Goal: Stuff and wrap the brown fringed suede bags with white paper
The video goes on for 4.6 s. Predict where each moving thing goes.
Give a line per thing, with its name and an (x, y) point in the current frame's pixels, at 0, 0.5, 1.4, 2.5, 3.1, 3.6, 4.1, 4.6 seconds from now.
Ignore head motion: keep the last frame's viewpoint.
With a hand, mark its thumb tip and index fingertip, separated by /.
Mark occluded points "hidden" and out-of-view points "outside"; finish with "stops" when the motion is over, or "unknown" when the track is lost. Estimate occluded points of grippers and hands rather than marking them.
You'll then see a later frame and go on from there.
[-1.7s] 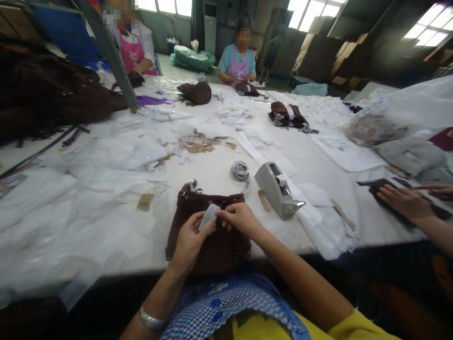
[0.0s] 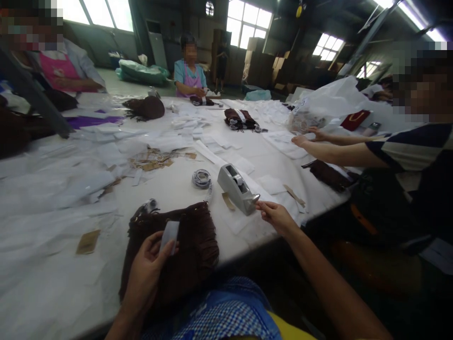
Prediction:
brown fringed suede bag: (172, 251) (172, 251) (172, 251) (170, 231) (171, 228) (170, 228) (170, 226) (169, 222)
small white paper-wrapped tassel: (170, 236) (168, 236) (163, 236) (160, 216) stops
left hand: (174, 240)/(165, 232) (174, 246)/(168, 231) (171, 248)/(168, 229) (153, 280)/(151, 256) (174, 248)/(176, 235) (172, 260)/(189, 239) (134, 250)/(125, 233) (136, 239)/(123, 234)
right hand: (258, 201)/(255, 203) (213, 227)/(208, 221) (186, 232)/(189, 207) (219, 233)/(204, 221) (200, 232)/(203, 213) (206, 230)/(197, 224) (200, 233)/(199, 227) (195, 227)/(199, 224)

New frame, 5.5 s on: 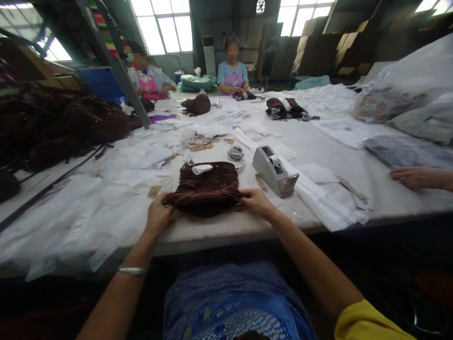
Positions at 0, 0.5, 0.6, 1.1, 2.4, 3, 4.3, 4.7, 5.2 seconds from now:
brown fringed suede bag: (207, 188) (209, 187) (206, 190) (207, 190) (206, 182) (208, 179) (204, 202) (202, 196) (203, 200)
left hand: (179, 203)/(177, 194) (178, 205)/(176, 196) (176, 210)/(178, 198) (199, 221)/(202, 196) (205, 202)/(215, 194) (209, 201)/(218, 194) (202, 236)/(215, 220) (205, 201)/(206, 199) (213, 210)/(208, 191)
right hand: (233, 200)/(231, 199) (241, 199)/(241, 189) (241, 200)/(237, 187) (238, 205)/(235, 193) (228, 211)/(217, 206) (212, 218)/(213, 207) (259, 202)/(244, 197) (210, 210)/(205, 197) (208, 194)/(207, 179)

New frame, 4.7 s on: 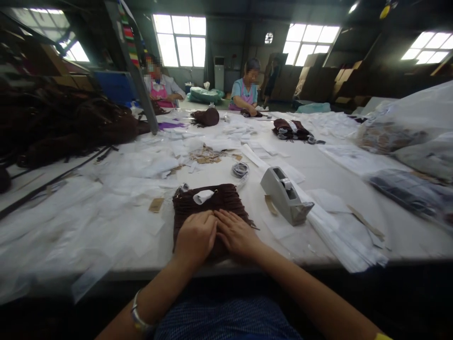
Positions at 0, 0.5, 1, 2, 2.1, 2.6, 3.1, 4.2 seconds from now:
brown fringed suede bag: (210, 217) (209, 221) (211, 235) (215, 237) stops
small white paper-wrapped tassel: (203, 196) (203, 196) (203, 196) (222, 218) (222, 220) (220, 218) (221, 217) (216, 217)
left hand: (214, 223)/(214, 220) (220, 232)/(216, 210) (221, 252)/(220, 221) (215, 228)/(221, 224) (215, 223)/(223, 219) (220, 229)/(224, 219) (221, 229)/(223, 219) (222, 229)/(226, 221)
right hand: (217, 233)/(212, 217) (215, 214)/(215, 197) (221, 230)/(214, 220) (229, 236)/(221, 225) (226, 236)/(218, 225) (271, 193)/(265, 187) (306, 197)/(308, 199) (270, 191)/(274, 182)

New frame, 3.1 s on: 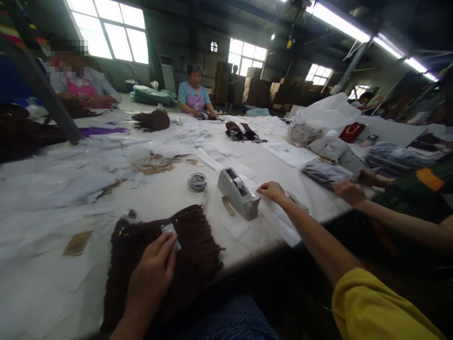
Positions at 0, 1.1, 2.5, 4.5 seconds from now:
brown fringed suede bag: (164, 264) (164, 264) (160, 225) (161, 231)
small white paper-wrapped tassel: (171, 236) (165, 238) (147, 202) (160, 204)
coiled plastic-wrapped strap: (197, 181) (197, 181) (171, 218) hidden
left hand: (174, 250)/(176, 236) (175, 250)/(179, 238) (158, 223)/(169, 224) (170, 233)/(176, 220)
right hand: (256, 191)/(258, 193) (222, 195)/(225, 184) (179, 208)/(155, 216) (177, 217)/(182, 214)

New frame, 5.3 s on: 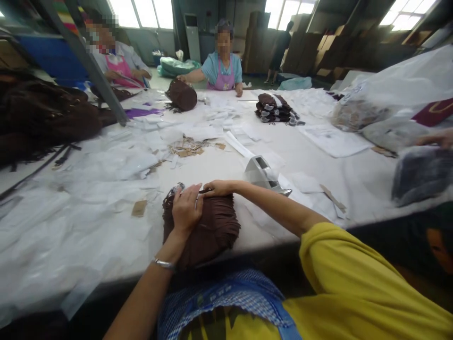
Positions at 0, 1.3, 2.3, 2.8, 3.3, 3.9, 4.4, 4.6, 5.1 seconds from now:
small white paper-wrapped tassel: (201, 190) (205, 207) (202, 211) (205, 208) (207, 210) (207, 210) (206, 210) (204, 206) (200, 208)
long white paper strip: hidden hidden hidden hidden hidden (297, 189) (254, 204) (221, 227) (211, 229)
left hand: (203, 197)/(203, 186) (195, 210)/(198, 201) (207, 267)/(204, 269) (206, 221)/(209, 208) (217, 240)/(213, 218) (217, 241)/(213, 219) (209, 220)/(208, 213) (208, 222)/(204, 207) (204, 229)/(213, 214)
right hand: (203, 199)/(204, 196) (210, 221)/(200, 220) (223, 261)/(224, 254) (257, 230)/(256, 228) (274, 222)/(267, 214) (307, 189)/(309, 193) (246, 195)/(241, 189) (212, 217)/(209, 205) (204, 196)/(204, 193)

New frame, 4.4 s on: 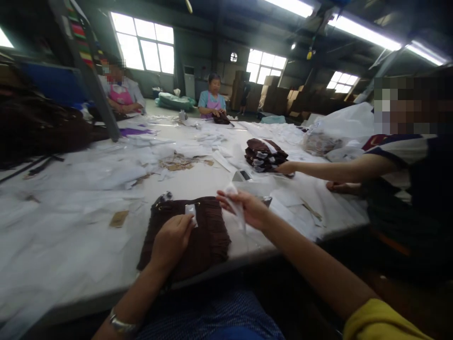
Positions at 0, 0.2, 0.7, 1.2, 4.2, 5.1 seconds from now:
brown fringed suede bag: (186, 236) (186, 236) (186, 236) (186, 236) (181, 213) (185, 217)
long white paper strip: (236, 203) (205, 227) (195, 231) (195, 227) (174, 217) (195, 231)
left hand: (193, 224)/(193, 218) (192, 226)/(189, 210) (187, 233)/(198, 216) (182, 234)/(196, 219) (179, 235)/(177, 210) (193, 247)/(197, 221)
right hand: (229, 194)/(225, 190) (196, 218)/(194, 207) (190, 197)/(190, 196) (178, 182)/(177, 187) (191, 207)/(189, 211) (209, 297)/(208, 273)

